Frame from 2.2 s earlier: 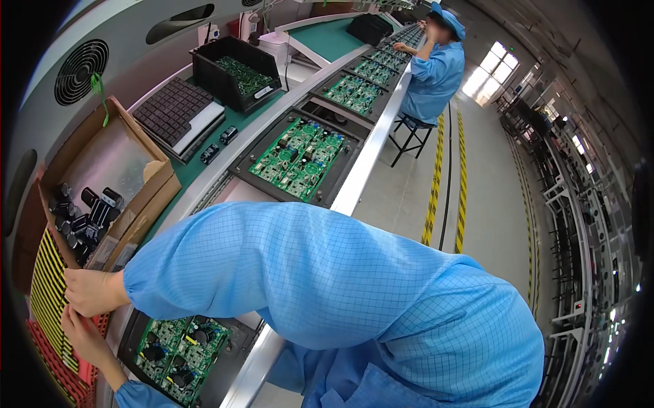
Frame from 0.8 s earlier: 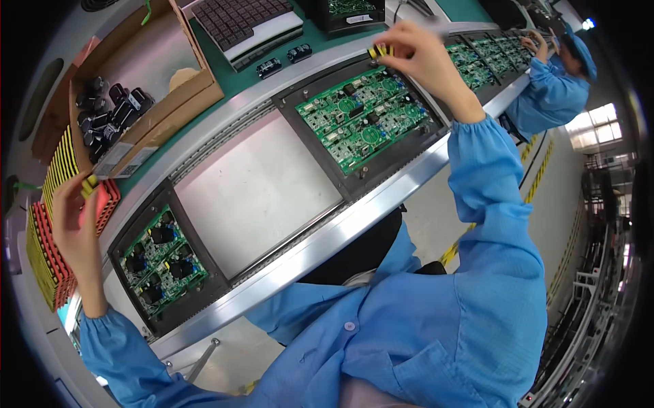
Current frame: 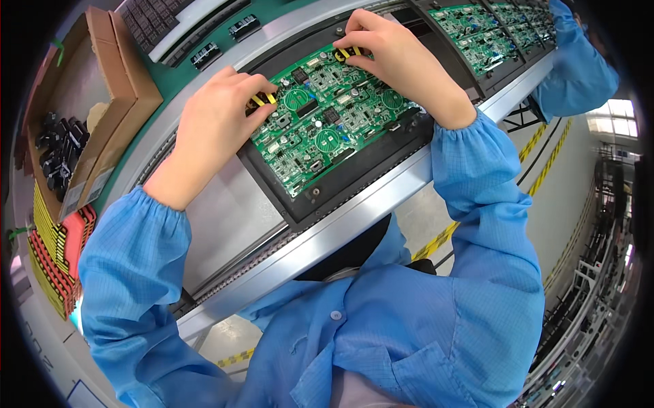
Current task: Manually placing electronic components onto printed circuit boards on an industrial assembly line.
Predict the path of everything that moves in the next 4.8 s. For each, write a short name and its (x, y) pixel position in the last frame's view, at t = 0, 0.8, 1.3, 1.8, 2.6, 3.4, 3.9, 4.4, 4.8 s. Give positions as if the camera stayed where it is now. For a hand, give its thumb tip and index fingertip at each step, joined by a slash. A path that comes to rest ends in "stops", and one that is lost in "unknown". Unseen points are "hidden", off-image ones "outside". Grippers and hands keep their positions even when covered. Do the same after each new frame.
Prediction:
small yellow and black transformer: (269, 98) (268, 100) (269, 97) (255, 105) stops
small yellow and black transformer: (255, 101) (261, 101) (253, 97) (270, 144) (286, 155) (218, 215) stops
small yellow and black transformer: (341, 54) (338, 54) (337, 55) (321, 64) (253, 114) stops
small yellow and black transformer: (356, 51) (352, 51) (350, 51) (334, 60) (356, 90) (285, 160) stops
black cylindrical capacitor: hidden hidden hidden hidden hidden hidden (88, 112) (88, 86) (164, 25)
left hand: (268, 106)/(267, 92) (259, 110)/(262, 92) (260, 107)/(260, 88) (266, 151)/(278, 135) (279, 165)/(286, 151) (245, 162)/(251, 154) (80, 132)/(80, 120) (84, 104)/(76, 96) (156, 31)/(149, 30)
right hand: (347, 58)/(341, 44) (341, 62)/(335, 53) (348, 56)/(337, 43) (340, 59)/(335, 50) (377, 102)/(360, 77) (383, 94)/(367, 74) (91, 101)/(85, 84) (97, 91)/(79, 82) outside

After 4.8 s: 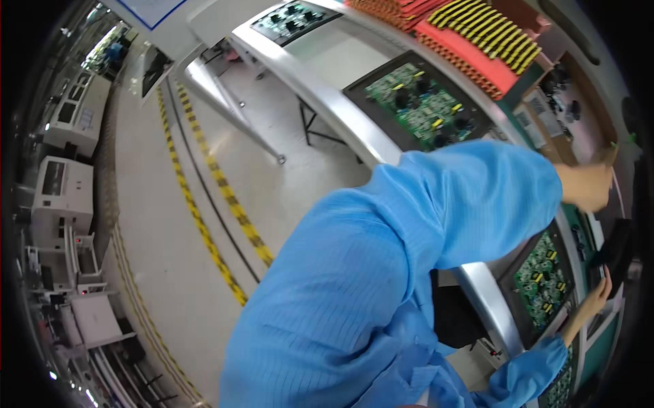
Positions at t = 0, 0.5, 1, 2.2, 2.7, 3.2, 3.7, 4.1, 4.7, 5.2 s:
black cylindrical capacitor: hidden (547, 176) (548, 233) (533, 231) stops
black cylindrical capacitor: (594, 204) (593, 274) (570, 259) (549, 266) (557, 283) (553, 268) (548, 266) (549, 265) hidden hidden
black cylindrical capacitor: hidden hidden hidden hidden hidden hidden hidden hidden (591, 145) (597, 225)
black cylindrical capacitor: hidden hidden hidden hidden hidden hidden hidden hidden (573, 153) (573, 245)
left hand: (595, 206)/(595, 196) (545, 183)/(551, 171) (542, 237)/(555, 234) (525, 231)/(542, 231) (569, 184)/(583, 184) (535, 105)/(541, 107) (552, 137)/(553, 137) (554, 128)/(546, 121) (590, 161)/(591, 153) (600, 241)/(602, 224)
right hand: (605, 277)/(607, 266) (599, 280)/(600, 272) (566, 271)/(576, 259) (544, 274)/(555, 262) (551, 285)/(564, 271) (556, 266)/(561, 260) (555, 269)/(560, 262) (557, 270)/(561, 264) (568, 255)/(583, 245) (570, 252)/(589, 248)

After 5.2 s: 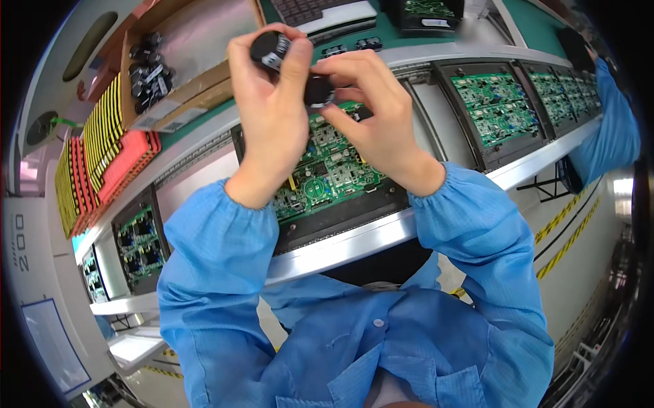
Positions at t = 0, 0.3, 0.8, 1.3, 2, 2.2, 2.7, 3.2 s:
black cylindrical capacitor: (271, 50) (286, 150) (305, 189) hidden hidden hidden hidden hidden
black cylindrical capacitor: (318, 91) (336, 93) (396, 152) (391, 162) (383, 162) stops
left hand: (302, 41)/(279, 33) (293, 164)/(292, 128) (312, 203)/(312, 176) (310, 198)/(315, 182) (318, 192)/(323, 179) (326, 186)/(328, 177) (359, 180)/(363, 172) (308, 193)/(314, 176)
right hand: (322, 103)/(318, 65) (337, 116)/(328, 78) (403, 164)/(382, 144) (399, 174)/(385, 157) (455, 8)/outside outside outside outside

